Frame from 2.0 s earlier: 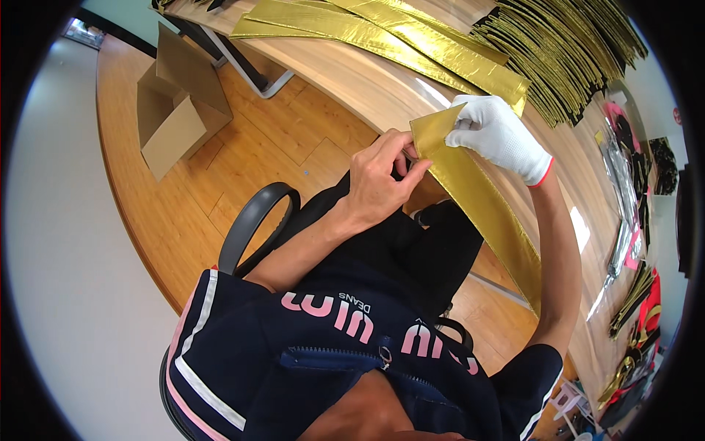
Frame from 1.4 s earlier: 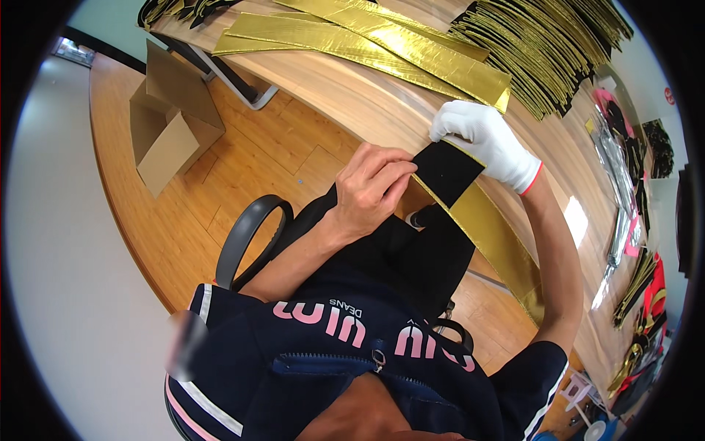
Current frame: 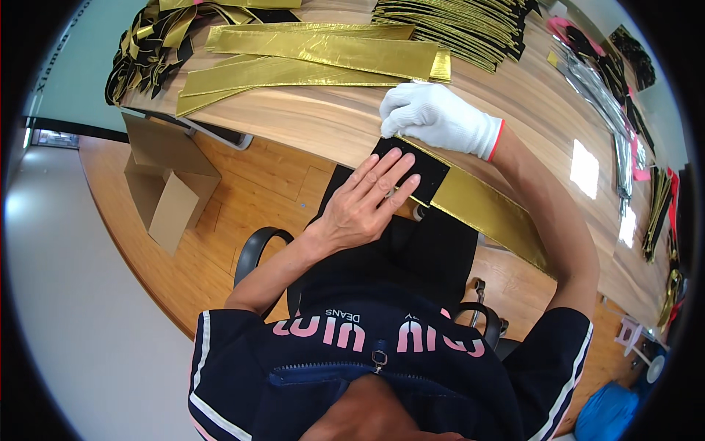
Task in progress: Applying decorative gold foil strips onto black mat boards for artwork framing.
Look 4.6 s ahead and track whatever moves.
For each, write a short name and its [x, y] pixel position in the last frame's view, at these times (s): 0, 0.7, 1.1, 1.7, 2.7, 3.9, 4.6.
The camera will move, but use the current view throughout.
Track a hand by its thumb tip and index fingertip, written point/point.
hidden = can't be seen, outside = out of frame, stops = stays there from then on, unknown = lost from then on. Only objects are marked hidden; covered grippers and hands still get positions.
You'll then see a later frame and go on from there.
left hand: [388, 200]/[411, 175] [396, 194]/[421, 161] [395, 190]/[425, 157] [393, 186]/[416, 152] [421, 198]/[442, 157] [431, 197]/[442, 158] [423, 205]/[457, 177]
right hand: [398, 132]/[391, 136] [464, 209]/[467, 163] [449, 231]/[461, 182] [417, 225]/[428, 168] [431, 213]/[436, 165] [450, 215]/[438, 172] [446, 278]/[443, 262]

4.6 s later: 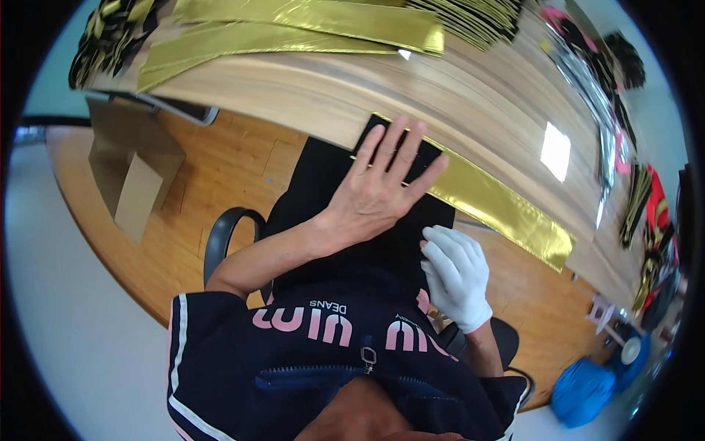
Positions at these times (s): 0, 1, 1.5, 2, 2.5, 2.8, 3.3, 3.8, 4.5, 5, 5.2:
gold foil strip with black backing: [468, 187] [478, 195] [439, 168] [435, 170] [435, 167] [426, 163] [431, 165] [432, 168] [429, 162] stops
left hand: [404, 183]/[443, 156] [400, 184]/[445, 162] [388, 190]/[427, 165] [395, 199]/[426, 166] [390, 192]/[420, 159] [380, 191]/[412, 151] [391, 190]/[429, 155] [394, 194]/[431, 164] [387, 196]/[421, 156] stops
right hand: [428, 261]/[427, 245] [519, 234]/[550, 227] [421, 217]/[478, 184] [412, 212]/[471, 177] [449, 205]/[504, 184] [432, 197]/[480, 177] [434, 199]/[473, 177] [433, 210]/[476, 185] [435, 197]/[471, 166] [440, 197]/[464, 170] [441, 198]/[466, 171]

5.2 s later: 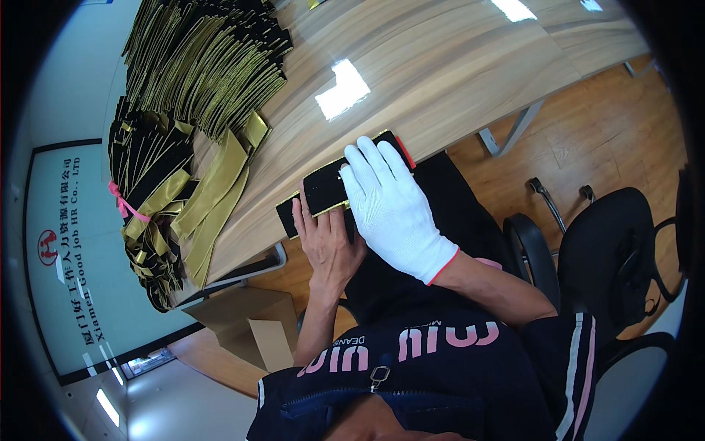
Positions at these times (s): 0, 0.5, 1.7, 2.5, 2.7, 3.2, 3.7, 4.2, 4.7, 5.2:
gold foil strip with black backing: [337, 184] [339, 185] [341, 187] [345, 185] [350, 181] [352, 182] [349, 185] [350, 184] [351, 186] [348, 180]
left hand: [358, 221]/[339, 187] [358, 220]/[339, 189] [348, 214]/[328, 182] [343, 215]/[324, 183] [345, 214]/[325, 181] [345, 216]/[337, 181] [337, 213]/[340, 183] [338, 214]/[343, 182] [338, 214]/[343, 181] [360, 209]/[343, 176]
right hand: [362, 199]/[352, 166] [361, 199]/[352, 166] [369, 207]/[350, 173] [368, 210]/[368, 152] [402, 178]/[388, 131] [430, 168]/[403, 146] [418, 171]/[399, 168] [449, 159]/[425, 153] [421, 159]/[424, 180] [430, 164]/[394, 118]

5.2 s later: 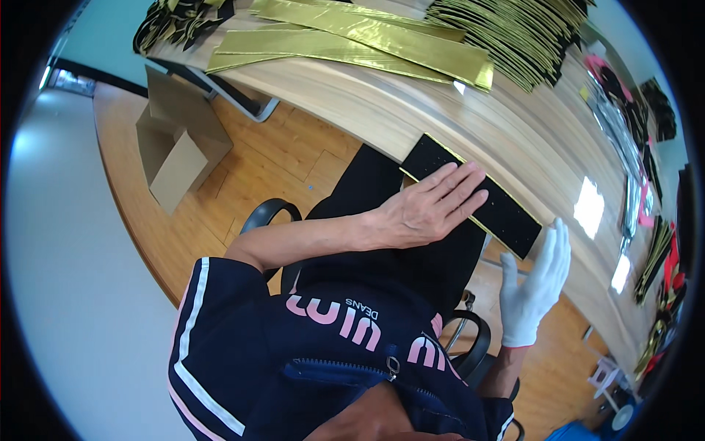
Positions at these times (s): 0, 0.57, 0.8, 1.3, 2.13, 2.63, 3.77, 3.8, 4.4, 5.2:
gold foil strip with black backing: [474, 193] [474, 196] [471, 196] [484, 198] [478, 202] [511, 178] hidden hidden hidden hidden
left hand: [451, 215]/[481, 190] [453, 213]/[479, 191] [454, 216]/[479, 191] [471, 219]/[490, 193] [446, 203]/[478, 192] [473, 165]/[496, 158] [381, 130]/[397, 110] [384, 129]/[399, 110] [366, 75]/[376, 57] unknown
right hand: [515, 257]/[551, 228] [508, 252]/[542, 219] [513, 255]/[538, 224] [529, 255]/[539, 227] [540, 278]/[569, 242] [550, 235]/[567, 202] outside [537, 14]/outside unknown

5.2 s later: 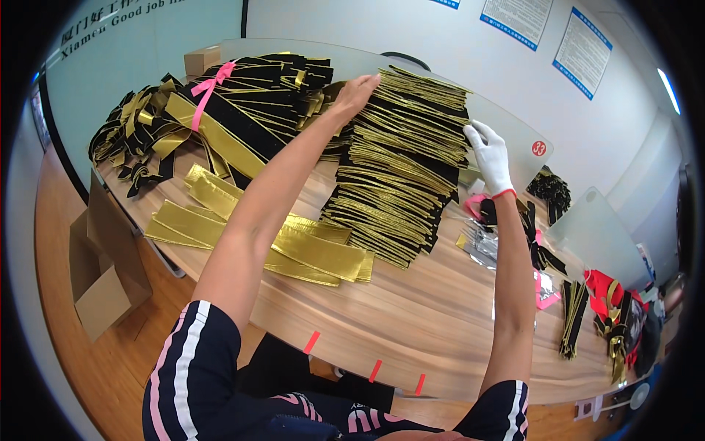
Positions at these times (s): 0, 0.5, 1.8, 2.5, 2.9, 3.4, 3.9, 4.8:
gold foil strip with black backing: [284, 233] [284, 233] [284, 233] [283, 246] [326, 317] [348, 344] [363, 338] [366, 352]
left hand: [378, 76]/[370, 79] [374, 81]/[374, 80] [337, 94]/[337, 96] [264, 288]/[273, 279] [256, 308]/[256, 290] [261, 302]/[257, 279] [268, 303]/[255, 272] [303, 333]/[297, 323]
right hand: [465, 127]/[471, 121] [463, 118]/[472, 114] [473, 152]/[477, 143] [376, 281]/[374, 268] [440, 364]/[432, 354] [468, 369]/[467, 358] [399, 339]/[397, 315] [324, 318]/[324, 313]

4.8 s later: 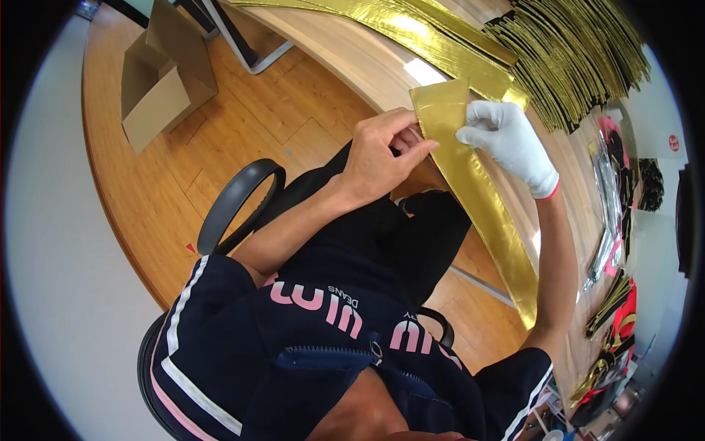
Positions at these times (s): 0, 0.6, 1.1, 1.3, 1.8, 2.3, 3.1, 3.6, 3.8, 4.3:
gold foil strip with black backing: [483, 198] [480, 199] [486, 204] [486, 203] [487, 211] [494, 227] [489, 239] [485, 238] [485, 237] [488, 229]
left hand: [431, 143]/[428, 128] [434, 154]/[428, 140] [436, 165]/[430, 132] [435, 166]/[430, 130] [433, 161]/[430, 127] [430, 162]/[437, 159] [418, 167]/[436, 164] [410, 172]/[434, 166] [407, 175]/[435, 168] [436, 206]/[465, 187]
right hand: [461, 136]/[461, 130] [462, 141]/[462, 136] [462, 137]/[457, 124] [462, 139]/[462, 129] [465, 141]/[466, 135] [472, 139]/[471, 139] [474, 148]/[471, 144] [473, 150]/[469, 145] [473, 150]/[469, 142] [476, 139]/[471, 128]

